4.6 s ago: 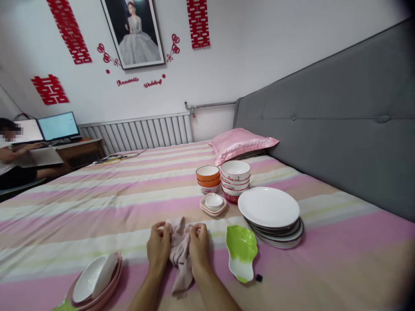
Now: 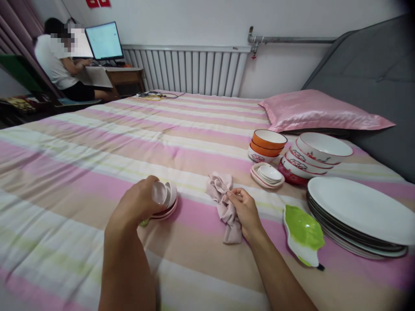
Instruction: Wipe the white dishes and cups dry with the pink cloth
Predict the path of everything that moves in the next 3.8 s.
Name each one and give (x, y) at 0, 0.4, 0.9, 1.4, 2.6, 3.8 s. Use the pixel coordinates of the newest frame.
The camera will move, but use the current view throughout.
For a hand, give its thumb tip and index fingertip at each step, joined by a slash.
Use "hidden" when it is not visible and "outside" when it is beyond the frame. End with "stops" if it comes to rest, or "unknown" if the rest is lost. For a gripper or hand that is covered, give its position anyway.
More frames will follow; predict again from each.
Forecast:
small white bowl: (159, 194) (178, 187) (230, 188) (221, 191) stops
pink cloth: (224, 204) (226, 205) (245, 204) (236, 221) (231, 220) (231, 221)
left hand: (160, 204)/(159, 185) (189, 199)/(182, 164) (232, 185)/(234, 179) (218, 178)/(225, 178) stops
right hand: (227, 191)/(231, 194) (231, 188)/(234, 193) (266, 179)/(264, 181) (231, 189)/(231, 188) (232, 192)/(225, 188) (231, 193)/(225, 189)

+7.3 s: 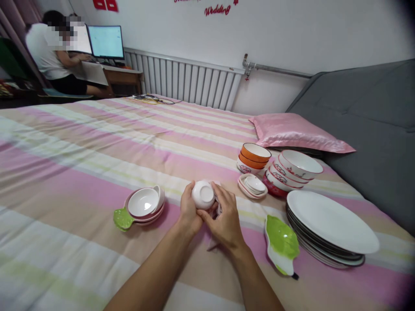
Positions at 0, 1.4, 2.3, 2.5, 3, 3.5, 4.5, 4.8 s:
small white bowl: (204, 194) (217, 186) (211, 185) (210, 185) (229, 192) (223, 192) (221, 193) (226, 197)
pink cloth: (217, 216) (220, 222) (217, 228) (216, 229) (222, 223) (220, 223) (220, 224) (222, 228)
right hand: (201, 209)/(212, 182) (228, 194)/(230, 178) (221, 197)/(225, 181) (221, 199)/(225, 181) (238, 193)/(237, 188) (229, 193)/(228, 186) (233, 196)/(231, 187) (234, 192)/(235, 188)

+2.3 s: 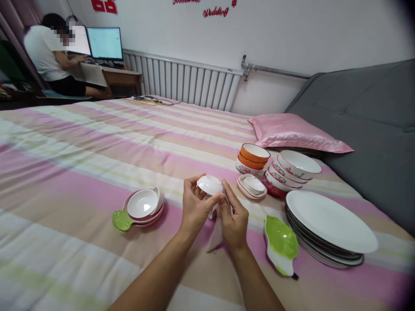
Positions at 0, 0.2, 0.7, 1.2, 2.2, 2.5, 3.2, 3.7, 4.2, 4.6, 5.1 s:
small white bowl: (210, 186) (209, 186) (228, 192) (222, 193) (220, 194) (226, 198) (225, 199) (219, 193) (229, 214) (233, 235) (218, 190)
pink cloth: (216, 229) (216, 230) (221, 224) (219, 224) (220, 225) (221, 229) (222, 230) (223, 226) (219, 237) (228, 199) (236, 190)
left hand: (223, 194)/(203, 178) (224, 195)/(203, 178) (227, 199)/(218, 188) (210, 201)/(218, 188) (209, 199)/(213, 188) (225, 203)/(225, 191) (231, 220)/(230, 185) (226, 203)/(220, 179) (218, 206)/(230, 204) (228, 236)/(238, 226) (217, 192)/(222, 184)
right hand: (220, 198)/(224, 181) (221, 199)/(224, 182) (237, 194)/(236, 188) (228, 194)/(228, 187) (232, 196)/(231, 188) (233, 193)/(234, 188) (230, 192)/(236, 197) (229, 193)/(233, 193) (242, 190)/(246, 185) (253, 187)/(254, 181) (250, 187)/(251, 182)

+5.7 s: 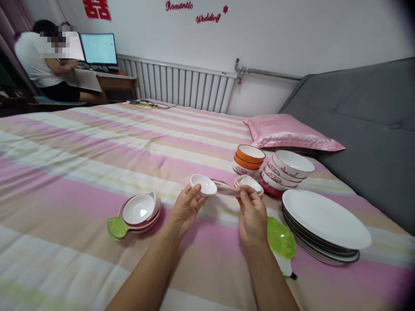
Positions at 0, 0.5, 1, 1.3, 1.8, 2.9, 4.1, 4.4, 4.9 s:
small white bowl: (204, 185) (208, 188) (209, 190) (212, 193) (212, 193) (215, 194) (219, 197) (219, 199) (217, 203)
pink cloth: (226, 188) (228, 204) (224, 207) (222, 208) (218, 213) (218, 213) (221, 218) (222, 218) (202, 185)
left hand: (201, 184)/(204, 180) (203, 185)/(207, 183) (205, 186)/(212, 186) (211, 192)/(217, 188) (214, 195)/(218, 188) (220, 205)/(217, 181) (224, 209)/(220, 187) (220, 201)/(222, 190) (213, 191)/(218, 201)
right hand: (243, 190)/(242, 187) (261, 190)/(264, 191) (240, 191)/(242, 191) (232, 195)/(230, 195) (222, 199)/(221, 191) (225, 201)/(218, 199) (222, 196)/(229, 195) (222, 196)/(230, 195) (220, 197)/(224, 192)

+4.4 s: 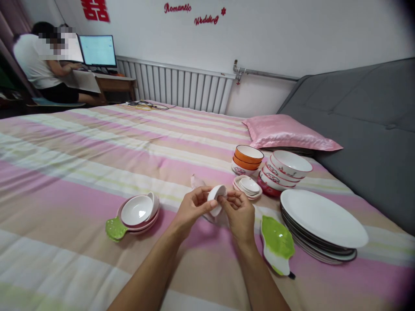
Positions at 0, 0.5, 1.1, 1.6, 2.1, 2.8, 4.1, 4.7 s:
pink cloth: (220, 219) (201, 186) stops
left hand: (218, 201)/(220, 191) (211, 191)/(216, 202) (227, 217)/(223, 186) (224, 217)/(223, 188) (221, 212)/(224, 202) (225, 213)/(223, 191) (224, 216)/(223, 188) (222, 215)/(221, 185)
right hand: (220, 196)/(228, 195) (218, 197)/(223, 193) (224, 195)/(228, 193) (222, 197)/(227, 192) (219, 197)/(225, 191) (225, 195)/(229, 191) (223, 195)/(224, 187) (221, 197)/(224, 191)

